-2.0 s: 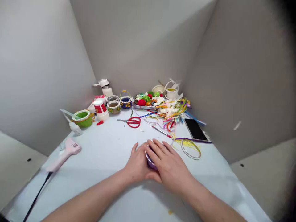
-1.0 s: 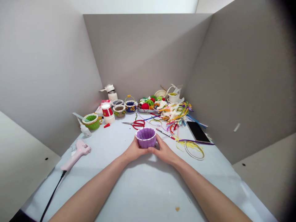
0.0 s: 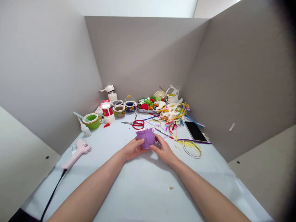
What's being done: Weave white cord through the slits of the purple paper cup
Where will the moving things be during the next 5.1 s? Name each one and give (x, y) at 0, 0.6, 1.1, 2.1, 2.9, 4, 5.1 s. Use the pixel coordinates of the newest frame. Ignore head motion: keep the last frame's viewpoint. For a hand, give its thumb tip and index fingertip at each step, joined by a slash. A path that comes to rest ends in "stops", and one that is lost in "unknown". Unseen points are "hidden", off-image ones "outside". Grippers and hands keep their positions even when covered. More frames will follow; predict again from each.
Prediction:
purple yarn-woven paper cup: (146, 138) (150, 140) (149, 142) (149, 141) (149, 141) (151, 150) (151, 146)
left hand: (145, 140)/(150, 136) (154, 152)/(147, 135) (144, 133)/(139, 144) (143, 135)/(141, 143) (149, 140)/(148, 152) (148, 142)/(139, 152) (145, 136)/(140, 146)
right hand: (150, 145)/(150, 134) (161, 135)/(161, 143) (156, 134)/(159, 147) (156, 138)/(158, 147) (153, 141)/(153, 154) (153, 142)/(154, 146) (156, 139)/(158, 146)

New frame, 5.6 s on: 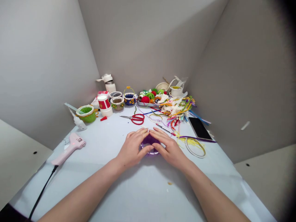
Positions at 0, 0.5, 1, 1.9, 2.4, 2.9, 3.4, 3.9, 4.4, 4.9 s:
purple yarn-woven paper cup: (150, 144) (151, 143) (150, 144) (149, 144) (147, 145) (143, 143) (142, 144) (145, 145) (144, 144) (149, 143)
left hand: (152, 146)/(152, 132) (151, 147)/(149, 131) (149, 148)/(145, 132) (146, 149)/(136, 128) (156, 162)/(150, 137) (155, 154)/(152, 137) (152, 151)/(152, 139) (154, 155)/(151, 141) (152, 152)/(151, 136) (152, 166)/(147, 134)
right hand: (153, 144)/(148, 132) (153, 147)/(150, 131) (154, 148)/(151, 132) (160, 146)/(159, 126) (146, 137)/(140, 128) (136, 149)/(139, 128) (133, 152)/(139, 128) (144, 139)/(140, 131) (138, 150)/(138, 132) (165, 125)/(161, 122)

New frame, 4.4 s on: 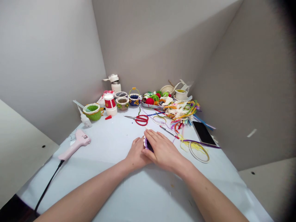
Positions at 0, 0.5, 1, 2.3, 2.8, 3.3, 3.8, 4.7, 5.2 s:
purple yarn-woven paper cup: (148, 145) (154, 145) (157, 146) (153, 144) (156, 146) (154, 148) (153, 149) (156, 146) (156, 148)
left hand: (156, 153)/(155, 138) (157, 167)/(151, 136) (154, 153)/(156, 136) (158, 156)/(145, 128) (152, 147)/(147, 128) (162, 143)/(166, 143) (160, 142)/(161, 143) (160, 137)/(159, 138) (163, 140)/(163, 139)
right hand: (143, 151)/(143, 133) (171, 128)/(167, 124) (162, 133)/(166, 145) (163, 159)/(164, 161) (165, 151)/(166, 152) (166, 150)/(165, 152) (164, 148)/(163, 150) (166, 142)/(163, 144) (168, 143)/(166, 146)

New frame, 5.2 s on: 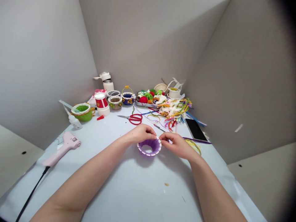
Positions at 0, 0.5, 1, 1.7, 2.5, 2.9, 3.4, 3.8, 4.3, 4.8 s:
purple yarn-woven paper cup: (149, 147) (151, 147) (152, 148) (151, 149) (151, 149) (152, 150) (152, 150) (154, 153) stops

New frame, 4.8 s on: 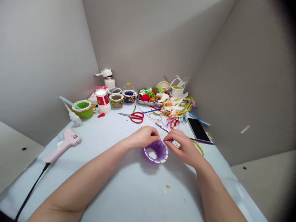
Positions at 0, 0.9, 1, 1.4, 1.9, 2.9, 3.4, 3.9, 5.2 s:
left hand: (159, 139)/(159, 141) (159, 138)/(158, 140) (160, 138)/(159, 140) (156, 126)/(153, 126) (139, 138)/(140, 136) (141, 142)/(143, 143) (142, 146)/(144, 146) (143, 147)/(144, 148) (146, 119)/(144, 115)
right hand: (165, 141)/(165, 144) (164, 148)/(165, 152) (163, 148)/(162, 149) (168, 149)/(164, 144) (173, 137)/(170, 136) (125, 95)/(126, 94) (127, 97)/(128, 95) (123, 93)/(124, 93) (146, 118)/(144, 116)

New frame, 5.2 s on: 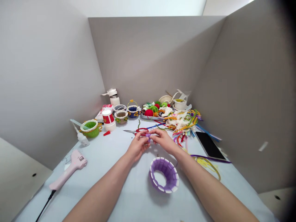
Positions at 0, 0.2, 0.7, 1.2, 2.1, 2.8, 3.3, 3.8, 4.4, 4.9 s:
small purple yarn ball: (148, 138) (145, 136) (150, 142) (145, 135) (152, 141) (150, 140) (147, 136) (154, 136) (165, 146) (166, 147)
left hand: (150, 137)/(148, 132) (147, 136)/(146, 133) (153, 144)/(152, 141) (149, 138)/(146, 135) (151, 141)/(148, 138) (150, 140)/(147, 137) (149, 140)/(146, 137) (154, 138)/(151, 135) (167, 148)/(165, 143) (167, 150)/(166, 145)
right hand: (150, 136)/(149, 133) (151, 138)/(150, 137) (152, 139)/(152, 142) (150, 142)/(151, 145) (151, 137)/(152, 141) (150, 138)/(151, 142) (149, 143)/(150, 146) (156, 144)/(155, 148) (167, 143)/(168, 148) (167, 144)/(169, 149)

